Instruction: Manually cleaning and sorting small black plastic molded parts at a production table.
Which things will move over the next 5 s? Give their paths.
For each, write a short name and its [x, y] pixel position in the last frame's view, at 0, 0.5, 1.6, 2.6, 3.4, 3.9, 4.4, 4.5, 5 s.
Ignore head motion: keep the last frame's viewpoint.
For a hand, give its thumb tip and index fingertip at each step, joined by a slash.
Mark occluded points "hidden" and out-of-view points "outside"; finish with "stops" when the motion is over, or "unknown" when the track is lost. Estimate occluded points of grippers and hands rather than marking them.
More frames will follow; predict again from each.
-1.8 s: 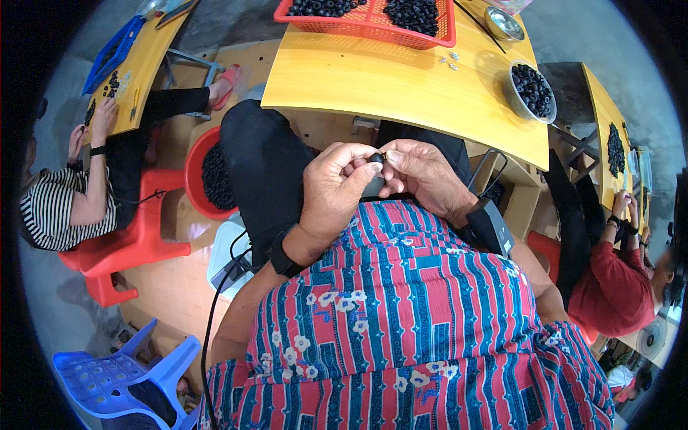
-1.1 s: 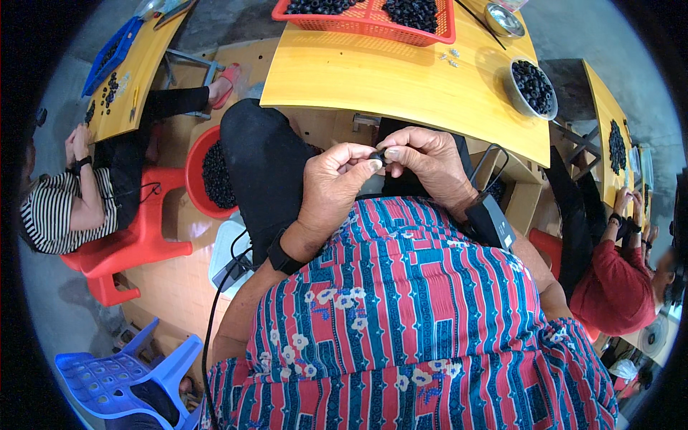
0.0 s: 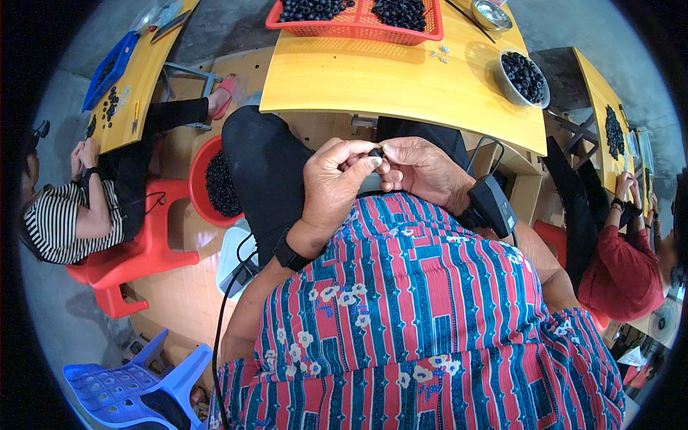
left hand: [374, 161]/[374, 151] [376, 160]/[377, 151] [374, 159]/[373, 150] [374, 161]/[374, 154] [375, 159]/[375, 148] [379, 153]/[380, 142] [381, 156]/[382, 139] [383, 155]/[385, 135] [386, 161]/[385, 143]
right hand: [388, 144]/[381, 162] [390, 143]/[377, 159] [387, 139]/[376, 144] [384, 144]/[376, 146] [389, 138]/[381, 160] [383, 148]/[374, 164] [380, 154]/[372, 163] [380, 154]/[373, 161] [381, 162]/[375, 156]

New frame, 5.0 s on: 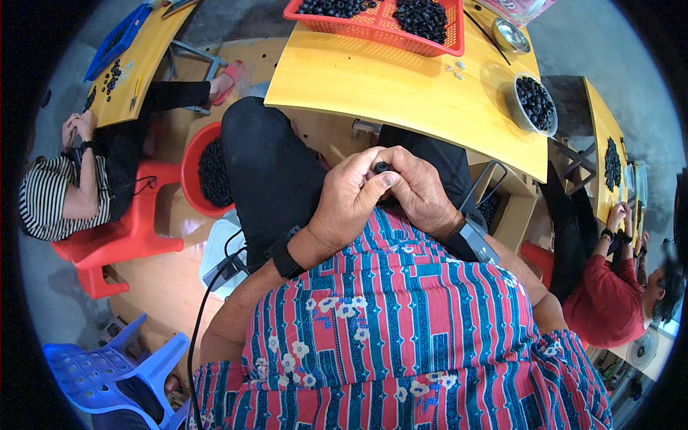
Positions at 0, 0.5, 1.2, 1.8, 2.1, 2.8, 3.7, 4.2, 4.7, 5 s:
round black plastic part: [382, 168] [400, 150] [555, 109] hidden hidden hidden hidden hidden hidden hidden
round black plastic shell: hidden hidden hidden hidden hidden hidden hidden [371, 31] [383, 33] [397, 63]
left hand: [390, 173]/[389, 154] [379, 160]/[381, 134] [360, 142]/[367, 127] [344, 115]/[353, 100] [336, 116]/[346, 101] [338, 112]/[348, 94] [338, 111]/[346, 96] [338, 106]/[346, 93] [339, 102]/[348, 92] [359, 95]/[368, 85]
right hand: [384, 174]/[378, 166] [410, 150]/[393, 154] [552, 112]/[557, 108] [535, 79]/[534, 69] [442, 38]/[436, 25] [389, 24]/[381, 11] [376, 24]/[373, 7] [378, 39]/[369, 24] [390, 37]/[382, 18] [406, 67]/[396, 43]

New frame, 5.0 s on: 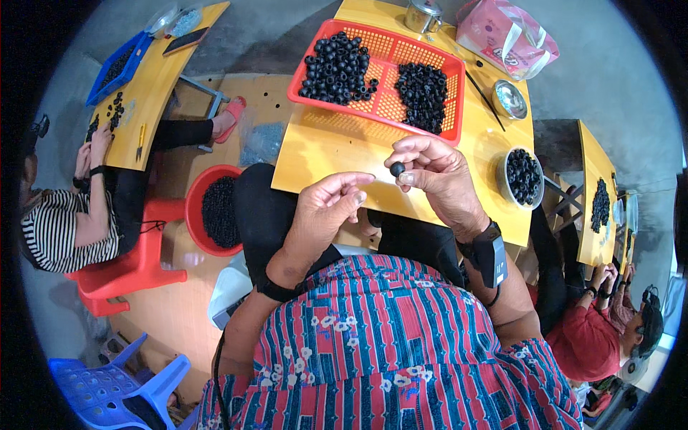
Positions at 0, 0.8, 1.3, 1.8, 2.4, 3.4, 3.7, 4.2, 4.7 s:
round black plastic shell: [397, 169] [378, 204] [362, 199] [361, 199] [360, 203] stops
left hand: [361, 194]/[369, 178] [372, 210]/[382, 196] [353, 196]/[361, 195] [353, 190]/[362, 198] [355, 193]/[360, 202] stops
right hand: [404, 174]/[397, 147] [385, 198]/[375, 184] [370, 206]/[365, 194] [400, 188]/[399, 183] [440, 173]/[443, 159] [443, 165]/[443, 163] [449, 167]/[450, 165] [455, 170]/[455, 168] [450, 176]/[452, 172]

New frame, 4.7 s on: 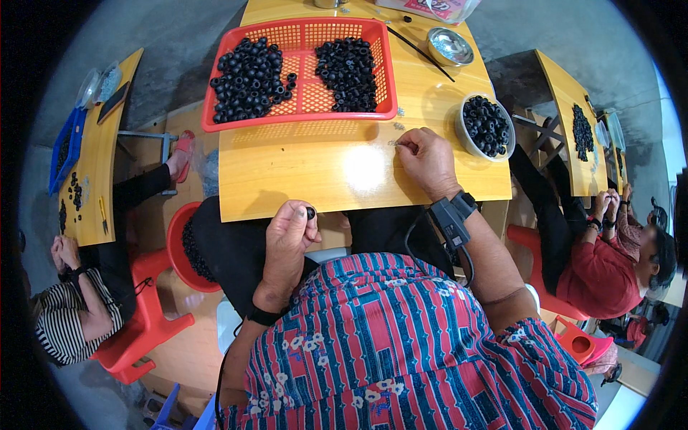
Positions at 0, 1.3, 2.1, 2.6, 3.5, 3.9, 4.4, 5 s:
round black plastic shell: [311, 213] [308, 213] [312, 209] [304, 183] [303, 186] [304, 194] [313, 206] [317, 205]
small metal spring: [392, 143] [398, 127] hidden hidden hidden hidden [324, 185] [326, 198]
left hand: [299, 206]/[311, 212] [298, 206]/[309, 212] [302, 202]/[313, 205] [295, 178]/[308, 180] [293, 183]/[303, 187] [293, 190]/[303, 192] [301, 205]/[313, 202] [307, 209]/[317, 199]
right hand: [404, 148]/[406, 143] [410, 138]/[401, 131] [397, 156]/[392, 145] [348, 184]/[335, 170] [318, 182]/[309, 177] [329, 178]/[320, 165] [336, 180]/[326, 179] [329, 201]/[323, 192]

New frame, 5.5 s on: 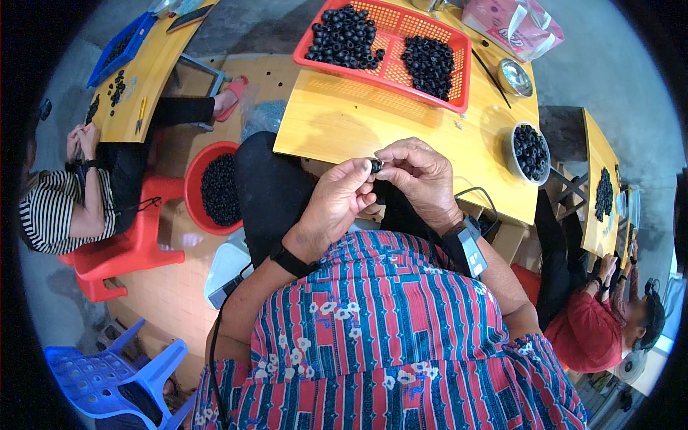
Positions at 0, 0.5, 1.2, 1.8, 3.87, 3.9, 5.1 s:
round black plastic shell: [375, 166] [372, 160] [371, 163] [377, 169] [384, 192] [384, 190] [378, 185]
left hand: [362, 162]/[371, 166] [360, 160]/[369, 163] [365, 164]/[373, 163] [372, 168]/[377, 167] [381, 196]/[386, 184] [380, 195]/[385, 182] [372, 188]/[376, 179]
right hand: [382, 173]/[381, 156] [382, 169]/[381, 158] [382, 161]/[376, 150] [421, 95]/[416, 92] [399, 193]/[389, 191] [398, 191]/[389, 189] [404, 179]/[400, 169]

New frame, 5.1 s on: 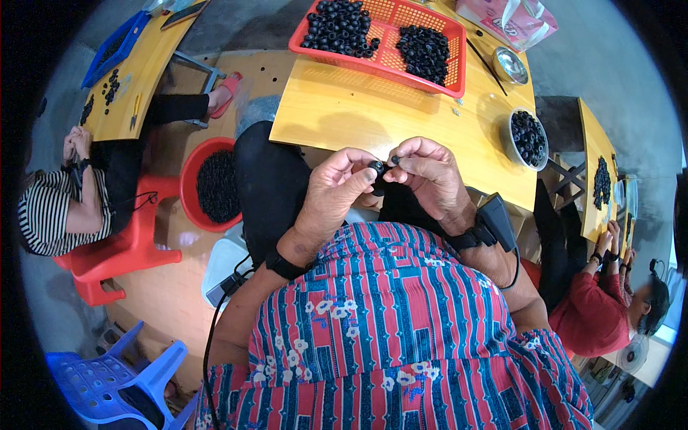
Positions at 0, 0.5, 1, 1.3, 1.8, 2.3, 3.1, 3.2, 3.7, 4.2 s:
small black plastic insert: [394, 160] [388, 168] [387, 170] [386, 172] [383, 173] stops
right hand: [404, 161]/[399, 152] [397, 168]/[390, 159] [397, 170]/[389, 162] [395, 172]/[388, 166] [391, 173]/[385, 168] [391, 174]/[386, 168] [386, 170]/[378, 165] stops

